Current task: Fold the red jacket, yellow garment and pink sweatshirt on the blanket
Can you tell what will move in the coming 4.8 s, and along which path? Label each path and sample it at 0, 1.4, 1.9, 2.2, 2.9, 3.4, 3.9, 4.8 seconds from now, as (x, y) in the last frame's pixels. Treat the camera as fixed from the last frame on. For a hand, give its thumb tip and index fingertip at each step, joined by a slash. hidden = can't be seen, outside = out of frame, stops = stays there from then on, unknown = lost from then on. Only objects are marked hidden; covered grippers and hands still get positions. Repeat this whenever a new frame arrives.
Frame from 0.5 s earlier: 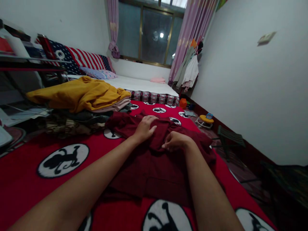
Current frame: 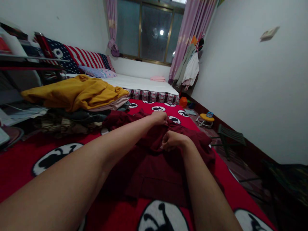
left hand: (167, 123)/(164, 123) (142, 123)/(146, 115) (111, 129)/(107, 133) (119, 126)/(116, 129) (140, 125)/(140, 125) (141, 137)/(143, 136) (142, 129)/(140, 135) (138, 129)/(143, 123)
right hand: (162, 150)/(164, 147) (152, 135)/(152, 133) (152, 139)/(153, 136) (151, 135)/(152, 135) (159, 123)/(161, 122) (167, 128)/(166, 120) (178, 123)/(175, 117) (163, 122)/(162, 124)

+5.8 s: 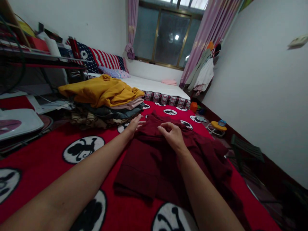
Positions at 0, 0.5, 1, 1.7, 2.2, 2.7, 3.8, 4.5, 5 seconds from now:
dark red jacket: (166, 155) (165, 155) (167, 155) (169, 155) (166, 153) (162, 155) (173, 159) (170, 158) (165, 159)
left hand: (141, 114)/(144, 117) (147, 130)/(150, 127) (161, 141)/(163, 132) (166, 142)/(160, 129) (165, 141)/(160, 128) (163, 141)/(159, 127) (166, 141)/(159, 129) (151, 121)/(151, 118) (159, 131)/(157, 123)
right hand: (159, 126)/(160, 127) (171, 135)/(169, 133) (182, 131)/(178, 130) (172, 128)/(173, 126) (150, 112)/(152, 112) (147, 116)/(147, 116) unknown

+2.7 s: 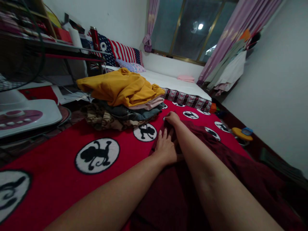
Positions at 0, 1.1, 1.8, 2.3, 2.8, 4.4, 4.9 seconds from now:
dark red jacket: (183, 170) (198, 181) (198, 182) (196, 187) (195, 182) (186, 170) (183, 172)
left hand: (187, 155)/(181, 135) (191, 156)/(181, 138) (176, 131)/(173, 124) (188, 147)/(184, 134) (179, 174)/(188, 148) (180, 139)/(177, 135) (172, 138)/(168, 130)

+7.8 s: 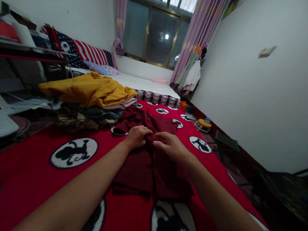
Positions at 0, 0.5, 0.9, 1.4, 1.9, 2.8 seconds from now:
left hand: (144, 138)/(152, 134) (128, 124)/(123, 113) (130, 115)/(130, 112) (138, 118)/(143, 116) (148, 139)/(152, 133) (137, 128)/(139, 125)
right hand: (154, 143)/(153, 137) (155, 139)/(156, 132) (155, 135)/(160, 125) (193, 123)/(191, 123) unknown

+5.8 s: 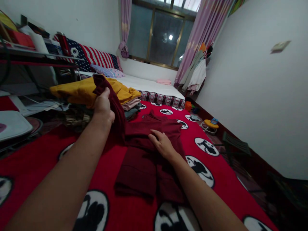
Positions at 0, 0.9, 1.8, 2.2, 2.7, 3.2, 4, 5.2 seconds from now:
dark red jacket: (153, 153) (159, 153) (158, 156) stops
left hand: (113, 84)/(128, 93) (154, 137)/(154, 128) (154, 134)/(147, 133) (153, 140)/(144, 138) (150, 143)/(141, 139) (146, 129)/(145, 129) (151, 136)/(161, 132) (156, 131)/(160, 130)
right hand: (148, 135)/(148, 130) (213, 120)/(217, 122) (179, 125)/(179, 125) (163, 123)/(163, 120) (159, 115)/(157, 114) (167, 127)/(163, 124) (167, 128)/(165, 127) (168, 145)/(158, 140)

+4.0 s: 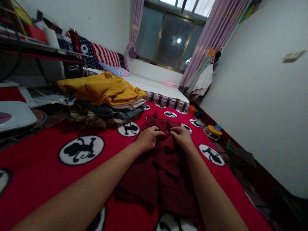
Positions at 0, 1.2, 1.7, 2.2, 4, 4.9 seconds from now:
left hand: (155, 139)/(165, 135) (160, 134)/(164, 133) (170, 152)/(174, 138) (167, 131)/(167, 125) (174, 153)/(176, 145) (172, 158)/(173, 142)
right hand: (171, 132)/(169, 130) (172, 151)/(162, 144) (202, 126)/(194, 126) unknown

